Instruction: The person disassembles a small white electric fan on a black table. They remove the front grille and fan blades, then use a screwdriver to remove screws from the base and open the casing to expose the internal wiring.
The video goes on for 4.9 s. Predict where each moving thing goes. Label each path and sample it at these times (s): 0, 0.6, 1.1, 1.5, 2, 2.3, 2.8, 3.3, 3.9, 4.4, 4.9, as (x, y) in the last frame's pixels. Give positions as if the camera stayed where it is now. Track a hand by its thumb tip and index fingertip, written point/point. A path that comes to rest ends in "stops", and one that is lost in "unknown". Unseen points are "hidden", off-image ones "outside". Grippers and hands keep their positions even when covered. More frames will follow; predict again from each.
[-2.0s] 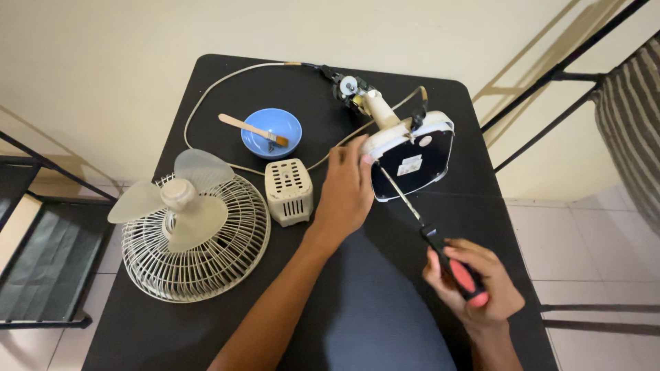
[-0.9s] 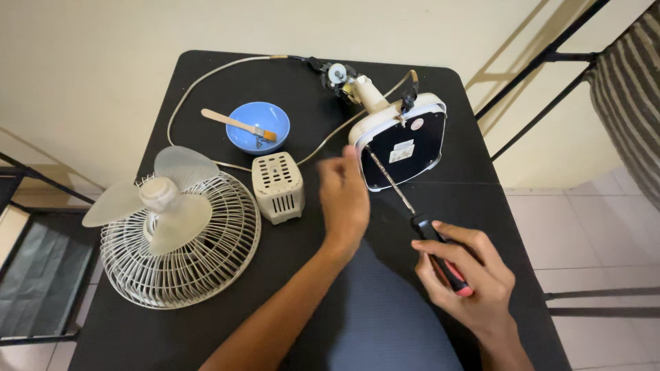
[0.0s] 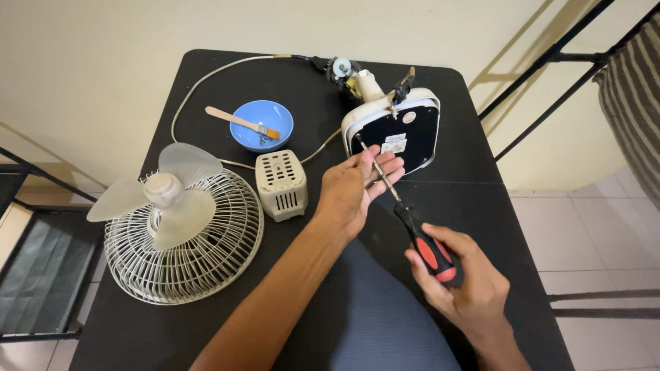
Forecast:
left hand: (366, 150)/(381, 150) (372, 145)/(395, 149) (374, 149)/(398, 152) (377, 152)/(386, 161) (372, 151)/(388, 152) (371, 150)/(385, 149) (372, 149)/(386, 151) (364, 154)/(387, 151) (368, 150)/(382, 151) (363, 154)/(387, 147) (350, 138)/(365, 140)
right hand: (408, 251)/(432, 226) (408, 252)/(431, 237) (401, 255)/(432, 230) (402, 252)/(408, 238) (394, 255)/(407, 231) (401, 257)/(411, 231) (403, 250)/(415, 231) (398, 253)/(419, 217) (403, 250)/(418, 226) (404, 256)/(410, 225) (401, 255)/(412, 227)

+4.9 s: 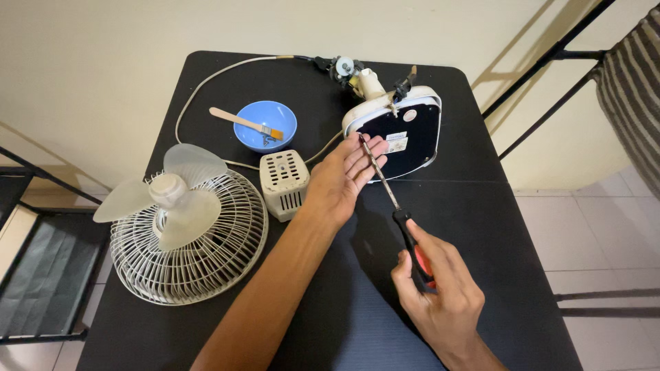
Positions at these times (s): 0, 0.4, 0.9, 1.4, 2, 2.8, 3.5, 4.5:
red and black screwdriver: (399, 214) (399, 216) (403, 216) (408, 215) (407, 216) (408, 216) (407, 217) (428, 214)
small screw: (360, 136) (360, 137) (364, 138) (365, 136) (365, 137) (364, 140) (362, 140) (349, 120)
left hand: (352, 136)/(367, 138) (353, 134)/(368, 138) (359, 135)/(369, 134) (356, 140)/(373, 134) (358, 138)/(366, 132) (358, 137)/(367, 135) (356, 137)/(368, 131) (349, 122)/(356, 137)
right hand: (403, 252)/(414, 223) (404, 254)/(413, 225) (409, 252)/(419, 224) (413, 250)/(424, 223) (413, 251)/(423, 223) (416, 249)/(426, 223) (415, 251)/(425, 224) (439, 257)/(456, 231)

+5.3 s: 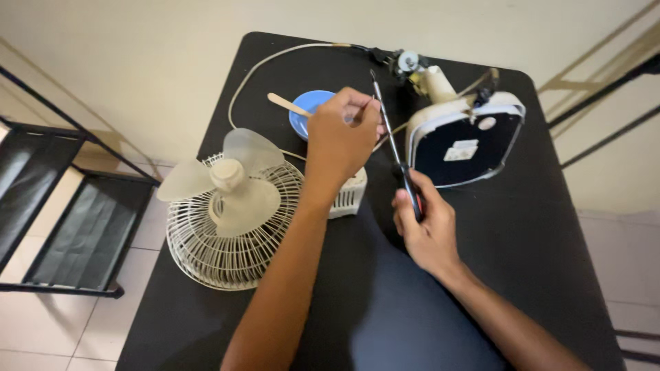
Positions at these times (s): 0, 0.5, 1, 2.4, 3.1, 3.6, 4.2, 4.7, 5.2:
red and black screwdriver: (399, 160) (357, 152) (361, 156) (473, 245) (474, 243) (475, 246) (465, 248) stops
white fan base with motor: (461, 132) (461, 132) (461, 132) (467, 134) (467, 133) (469, 135) (473, 133) stops
left hand: (378, 101)/(377, 107) (323, 124)/(319, 125) (325, 119)/(323, 119) (423, 182)/(414, 151) (425, 182)/(417, 153) stops
right hand: (398, 194)/(399, 173) (365, 175)/(369, 156) (372, 180)/(378, 162) (478, 267)/(487, 242) (482, 268)/(490, 243) (479, 270)/(491, 244) (465, 279)/(479, 252) (469, 274)/(475, 255) (472, 273)/(477, 254)

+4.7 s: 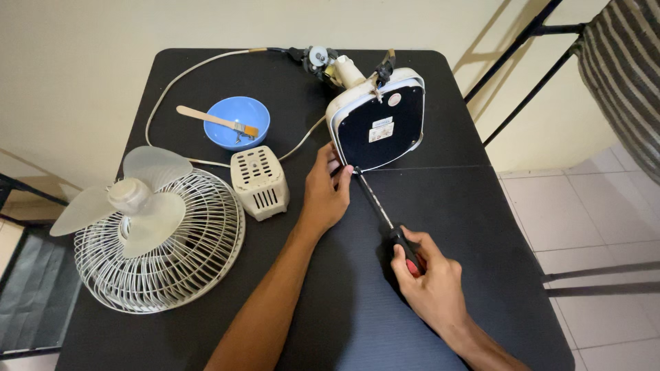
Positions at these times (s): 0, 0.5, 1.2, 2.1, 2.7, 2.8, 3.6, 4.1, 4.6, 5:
left hand: (349, 168)/(339, 141) (349, 168)/(339, 140) (352, 169)/(342, 142) (381, 182)/(377, 196) (369, 181)/(378, 189) (366, 182)/(378, 186) (362, 180)/(380, 185) (360, 180)/(378, 186) (360, 176)/(367, 187) (357, 180)/(370, 187)
right hand: (398, 250)/(402, 230) (400, 248)/(403, 230) (399, 250)/(406, 225) (398, 248)/(400, 234) (405, 242)/(411, 223) (400, 247)/(407, 228) (391, 250)/(398, 232) (381, 258)/(396, 227) stops

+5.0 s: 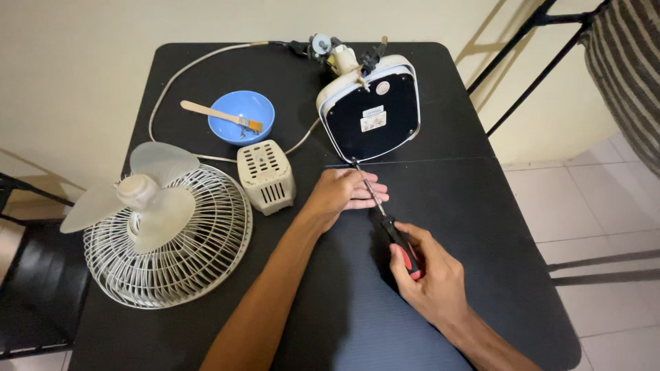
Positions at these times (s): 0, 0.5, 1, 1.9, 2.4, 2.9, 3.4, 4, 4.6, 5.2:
left hand: (360, 172)/(373, 179) (360, 170)/(374, 179) (359, 166)/(369, 177) (356, 165)/(365, 169) (349, 164)/(364, 164) (352, 160)/(361, 161) (348, 161)/(359, 158) (345, 153)/(358, 160) (350, 160)/(365, 167) (352, 150)/(364, 153)
right hand: (390, 248)/(399, 223) (387, 251)/(400, 221) (392, 248)/(400, 225) (388, 251)/(397, 227) (386, 251)/(388, 223) (390, 250)/(399, 219) (390, 246)/(396, 219) (400, 239)/(406, 218) (399, 239)/(407, 217) (403, 236)/(402, 205)

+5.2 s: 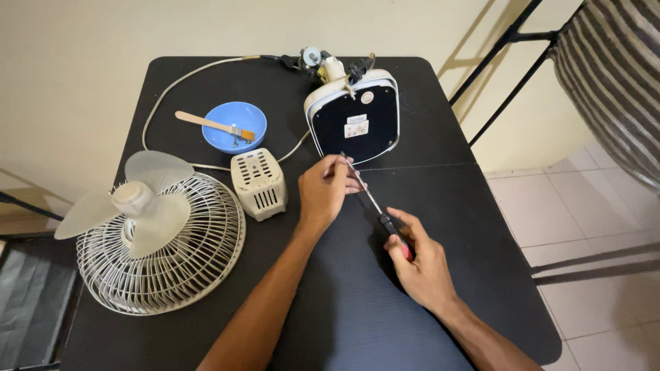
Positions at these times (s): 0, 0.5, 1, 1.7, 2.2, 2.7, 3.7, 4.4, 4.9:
red and black screwdriver: (379, 212) (336, 188) (266, 128) (280, 143) (393, 183) (429, 185) (427, 184) (422, 181) (421, 180)
small screw: (340, 157) (291, 112) hidden hidden hidden hidden hidden hidden hidden
left hand: (344, 158)/(355, 160) (293, 116)/(302, 122) (222, 116)/(217, 122) (238, 120)/(226, 124) (322, 109)/(317, 95) (345, 151)/(314, 131) (337, 153)/(319, 125) (344, 159)/(323, 119) (343, 157)/(321, 120)
right hand: (393, 240)/(391, 210) (348, 226)/(345, 187) (282, 152)/(276, 126) (292, 158)/(286, 141) (407, 203)/(400, 178) (445, 207)/(437, 190) (435, 205)/(432, 189) (424, 205)/(427, 185) (420, 199)/(429, 179)

